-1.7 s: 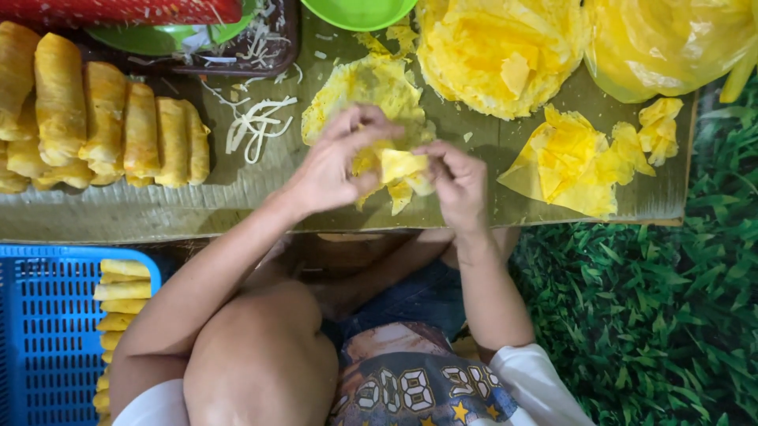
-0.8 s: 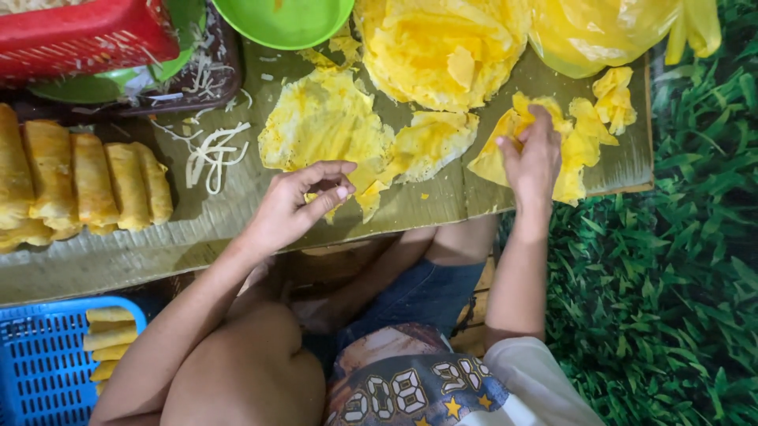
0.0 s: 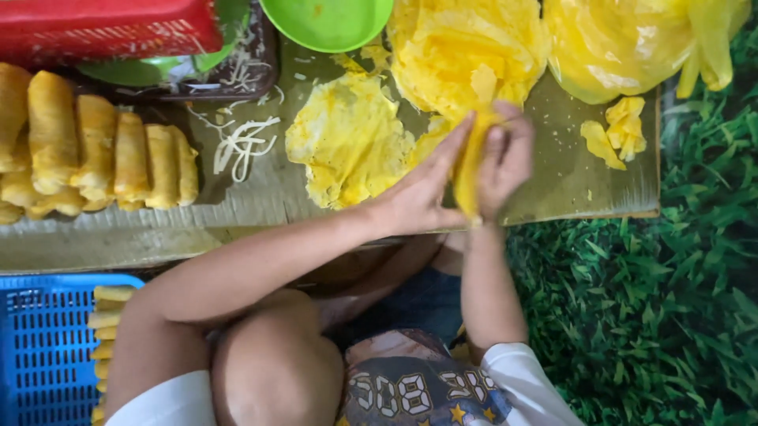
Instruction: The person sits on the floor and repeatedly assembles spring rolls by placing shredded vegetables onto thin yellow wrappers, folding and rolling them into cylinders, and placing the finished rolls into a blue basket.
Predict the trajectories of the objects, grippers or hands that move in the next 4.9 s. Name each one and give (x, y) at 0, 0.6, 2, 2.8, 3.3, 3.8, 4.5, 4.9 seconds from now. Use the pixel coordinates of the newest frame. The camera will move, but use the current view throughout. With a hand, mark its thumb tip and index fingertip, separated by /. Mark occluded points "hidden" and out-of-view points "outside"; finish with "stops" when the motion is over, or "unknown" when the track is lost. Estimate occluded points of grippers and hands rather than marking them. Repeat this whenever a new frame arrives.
thin yellow wrapper (spring roll): (349, 140) (349, 140) (335, 142) (333, 155) (330, 151) (335, 151) (348, 142) (348, 142)
smooth yellow wrapper piece: (470, 163) (343, 128) (343, 136) (331, 131) stops
bunch of yellow wrapper scraps: (488, 148) (485, 148) (509, 137) stops
handful of shredded vegetables: hidden hidden hidden hidden hidden (290, 68) (355, 168) (353, 170)
left hand: (490, 227)/(482, 115) (336, 130)/(337, 102) (355, 222)/(351, 208) (355, 223)/(355, 212) (354, 219)/(349, 212) (352, 231)/(339, 223) (328, 181)/(325, 175) (334, 174)/(333, 174)
right hand: (498, 127)/(498, 108) (482, 125)/(508, 105) (386, 152)/(382, 141) (96, 28)/outside unknown

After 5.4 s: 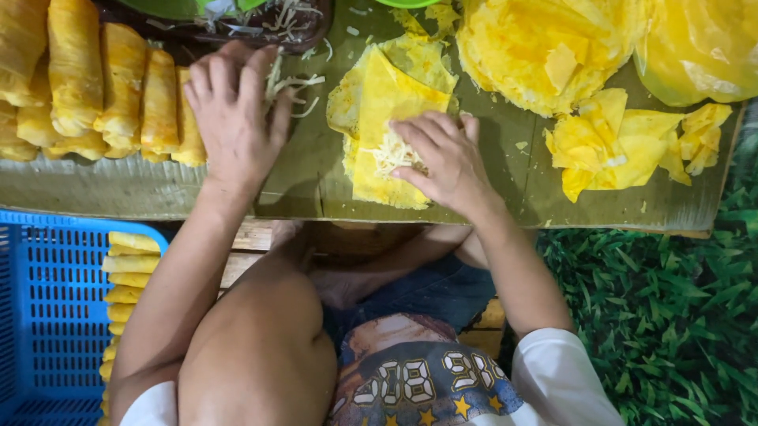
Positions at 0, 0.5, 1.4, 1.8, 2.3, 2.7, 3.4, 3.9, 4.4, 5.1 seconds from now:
thin yellow wrapper (spring roll): (393, 118) (393, 118) (397, 117) (396, 109) (396, 118) (396, 120) (395, 114) (399, 111) (396, 97) (395, 93)
left hand: (289, 85)/(264, 50) (392, 183)/(371, 147) (399, 197)/(393, 177) (409, 174)/(398, 161) (398, 166)/(398, 153) (394, 142)/(387, 144) (390, 175)/(383, 167) (399, 151)/(400, 150) (400, 148)/(404, 147) (396, 139)/(398, 143)
right hand: (393, 174)/(394, 125) (437, 178)/(438, 153) (401, 159)/(402, 129) (396, 206)/(407, 157) (409, 158)/(408, 148) (429, 150)/(417, 134) (410, 159)/(407, 144) (427, 203)/(430, 180) (420, 152)/(419, 146) (403, 157)/(396, 146)

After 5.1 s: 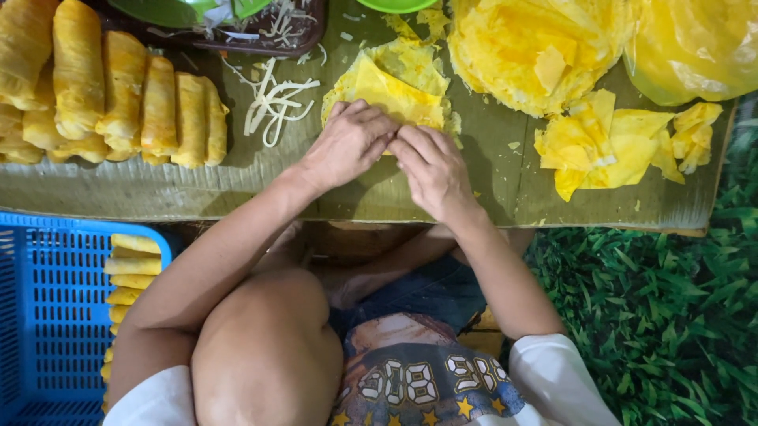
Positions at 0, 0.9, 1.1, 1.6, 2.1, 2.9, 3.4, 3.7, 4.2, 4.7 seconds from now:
thin yellow wrapper (spring roll): (388, 95) (386, 95) (387, 93) (401, 92) (404, 90) (412, 99) stops
left hand: (391, 140)/(392, 144) (355, 146)/(342, 127) (347, 145)/(343, 130) (365, 135)/(375, 104) (378, 138)/(380, 137) (372, 141)/(384, 128) (382, 140)/(421, 127) (383, 143)/(407, 134) (383, 138)/(394, 119) (402, 153)/(419, 111)
right hand: (398, 158)/(391, 147) (404, 137)/(370, 129) (405, 139)/(372, 126) (394, 142)/(399, 156) (404, 134)/(389, 112) (426, 77)/(413, 59) (444, 144)/(435, 130) (434, 141)/(416, 132) (417, 126)/(419, 120) (406, 149)/(431, 101)

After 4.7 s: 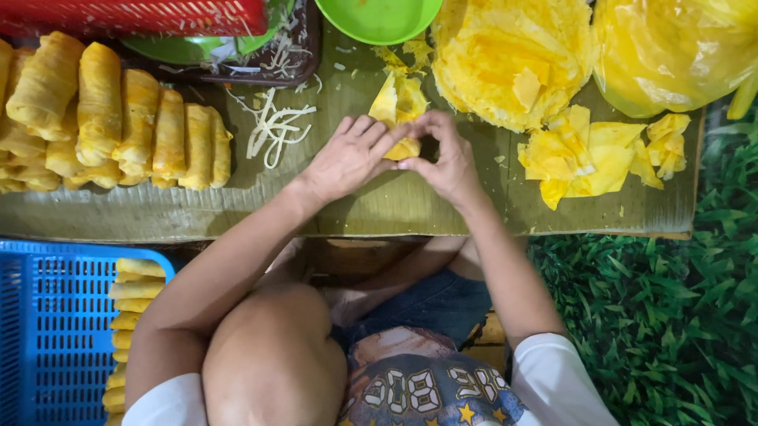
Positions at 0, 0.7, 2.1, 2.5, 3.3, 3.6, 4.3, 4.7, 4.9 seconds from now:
thin yellow wrapper (spring roll): (399, 116) (388, 132) (386, 141) (388, 144) (391, 140) (385, 147) (392, 144) stops
left hand: (396, 168)/(409, 129) (395, 180)/(391, 159) (395, 194)/(395, 170) (395, 194)/(396, 171) (391, 189)/(392, 168) (358, 189)/(363, 160) (377, 163)/(382, 159) (370, 176)/(378, 163) (375, 170)/(384, 156)
right hand: (399, 164)/(420, 119) (367, 63)/(381, 4) (433, 214)/(398, 158) (415, 184)/(405, 132) (389, 199)/(388, 184) (390, 188)/(390, 183) (391, 183)/(385, 177) (394, 177)/(393, 163) (392, 176)/(394, 157)

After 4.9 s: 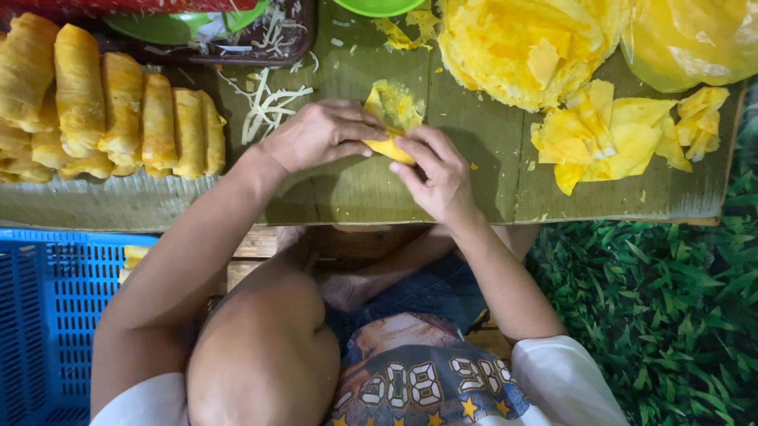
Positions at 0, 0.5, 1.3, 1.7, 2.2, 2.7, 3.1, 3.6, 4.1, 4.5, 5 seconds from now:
thin yellow wrapper (spring roll): (392, 130) (391, 131) (396, 123) (399, 116) (408, 113) (397, 121) (397, 158) (394, 167) (391, 122) (373, 154) hidden
left hand: (375, 157)/(384, 141) (380, 139)/(383, 123) (382, 140)/(393, 102) (385, 129)/(383, 107) (397, 129)/(387, 115) (389, 117)/(380, 116) (384, 150)/(384, 143) (352, 132)/(361, 101) (338, 124)/(349, 88) (362, 166)/(364, 130) unknown
right hand: (394, 162)/(395, 142) (409, 140)/(407, 130) (405, 136)/(410, 115) (416, 118)/(411, 104) (412, 122)/(414, 104) (415, 117)/(415, 112) (417, 157)/(413, 149) (349, 233)/(362, 149) (384, 151)/(390, 90) (384, 167)/(388, 121) (418, 140)/(419, 119)

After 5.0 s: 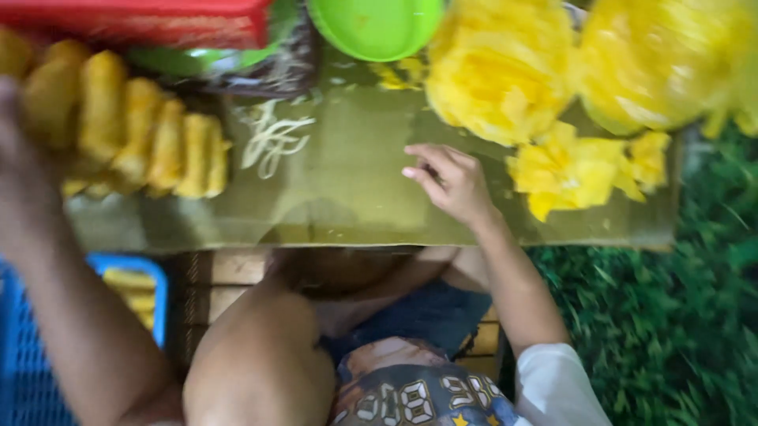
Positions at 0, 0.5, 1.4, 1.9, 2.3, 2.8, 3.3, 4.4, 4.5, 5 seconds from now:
thin round yellow wrapper: (500, 73) (503, 69) (392, 143) (379, 175) (393, 195) (407, 171) (369, 132) stops
crumpled yellow wrapper scrap: hidden hidden hidden hidden hidden hidden hidden (441, 172) (430, 184) (420, 205)
right hand: (408, 169)/(410, 151) (525, 114)/(512, 99) (414, 210)/(414, 204) (423, 215)/(424, 197) (429, 188)/(442, 182) (475, 148)/(473, 132) (474, 108)/(470, 98) (470, 167)/(468, 154) (462, 166)/(452, 158) (466, 163)/(416, 151)

